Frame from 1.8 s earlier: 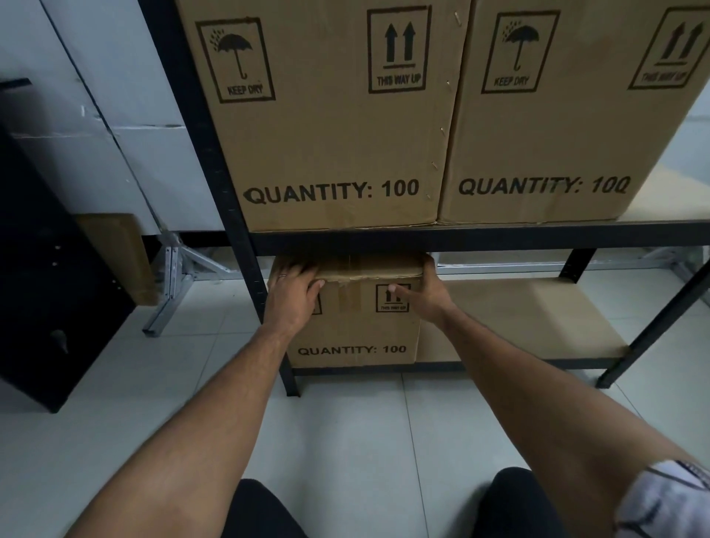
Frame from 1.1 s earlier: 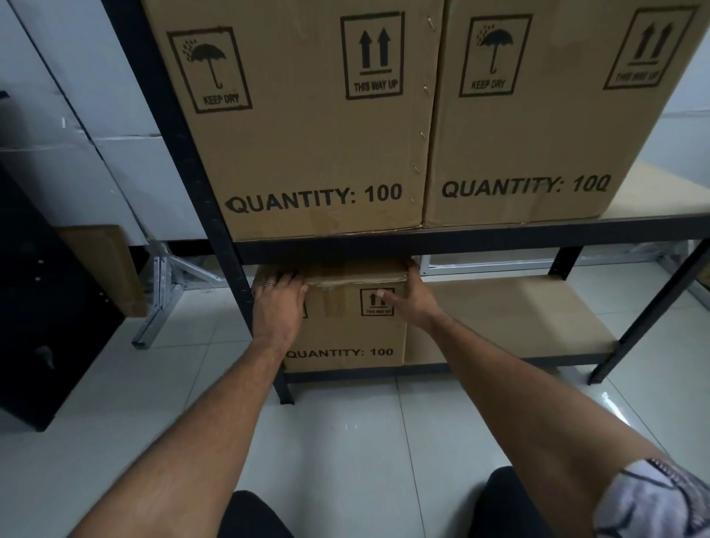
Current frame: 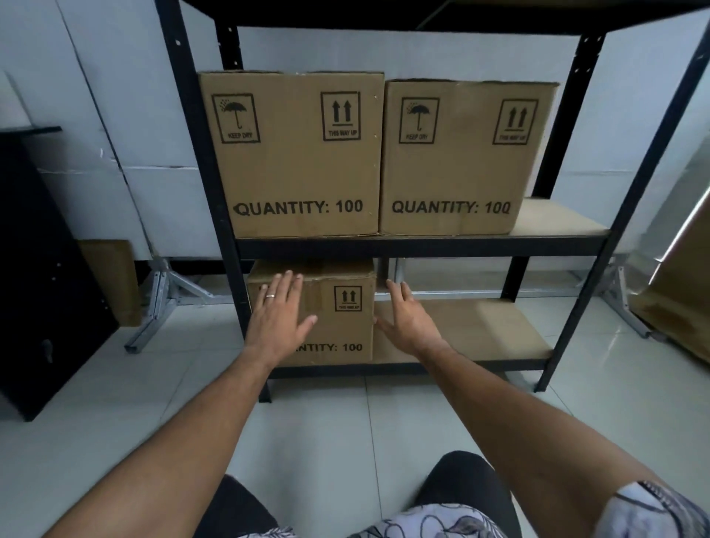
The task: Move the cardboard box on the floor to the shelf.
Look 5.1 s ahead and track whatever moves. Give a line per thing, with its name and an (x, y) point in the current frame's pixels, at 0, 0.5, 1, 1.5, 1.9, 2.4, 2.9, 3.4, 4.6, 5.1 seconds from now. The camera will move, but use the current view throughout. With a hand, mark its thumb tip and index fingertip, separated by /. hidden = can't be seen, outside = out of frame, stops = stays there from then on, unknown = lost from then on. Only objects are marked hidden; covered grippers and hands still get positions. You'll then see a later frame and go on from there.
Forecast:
left hand: (316, 313)/(297, 272) (360, 301)/(346, 253) (489, 227)/(472, 173) outside unknown
right hand: (372, 318)/(390, 278) (400, 298)/(423, 264) (544, 229)/(584, 201) outside unknown

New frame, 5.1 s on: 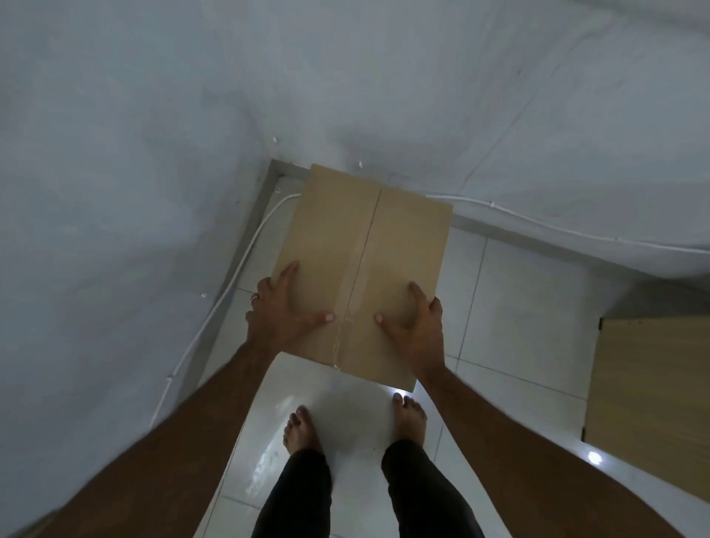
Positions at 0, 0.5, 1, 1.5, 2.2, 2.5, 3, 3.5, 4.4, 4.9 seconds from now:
taped cardboard box marked JANGAN DIBANTING: (361, 277) (320, 243) (224, 536) hidden hidden hidden hidden outside outside outside
left hand: (338, 316)/(293, 264) (317, 357)/(187, 295) unknown
right hand: (377, 314)/(411, 285) (402, 287)/(427, 211) unknown

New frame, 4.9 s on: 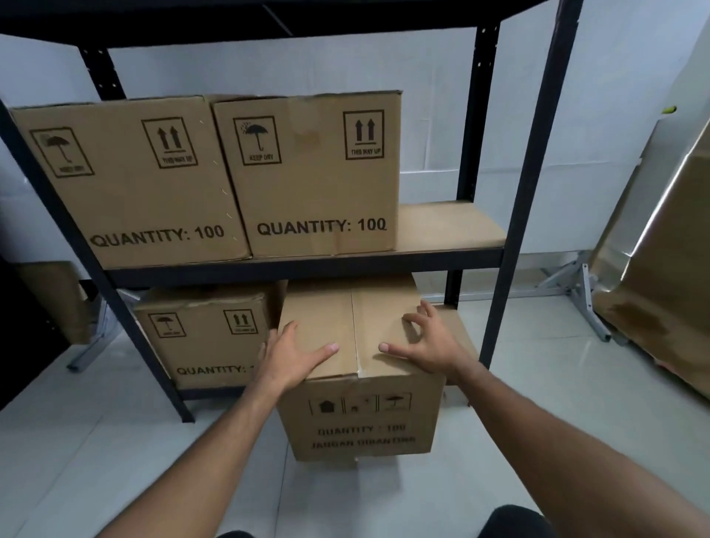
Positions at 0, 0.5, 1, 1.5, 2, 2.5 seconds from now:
taped cardboard box marked JANGAN DIBANTING: (357, 366) (356, 358) (345, 348) (337, 327) stops
left hand: (339, 344)/(295, 319) (342, 358)/(319, 317) (332, 338)/(322, 311) (324, 305)/(316, 288) (322, 297)/(314, 285) (330, 313)/(316, 290)
right hand: (380, 346)/(402, 316) (373, 347)/(393, 313) (375, 355)/(385, 308) (360, 317)/(380, 287) (357, 308)/(377, 285) (367, 316)/(382, 282)

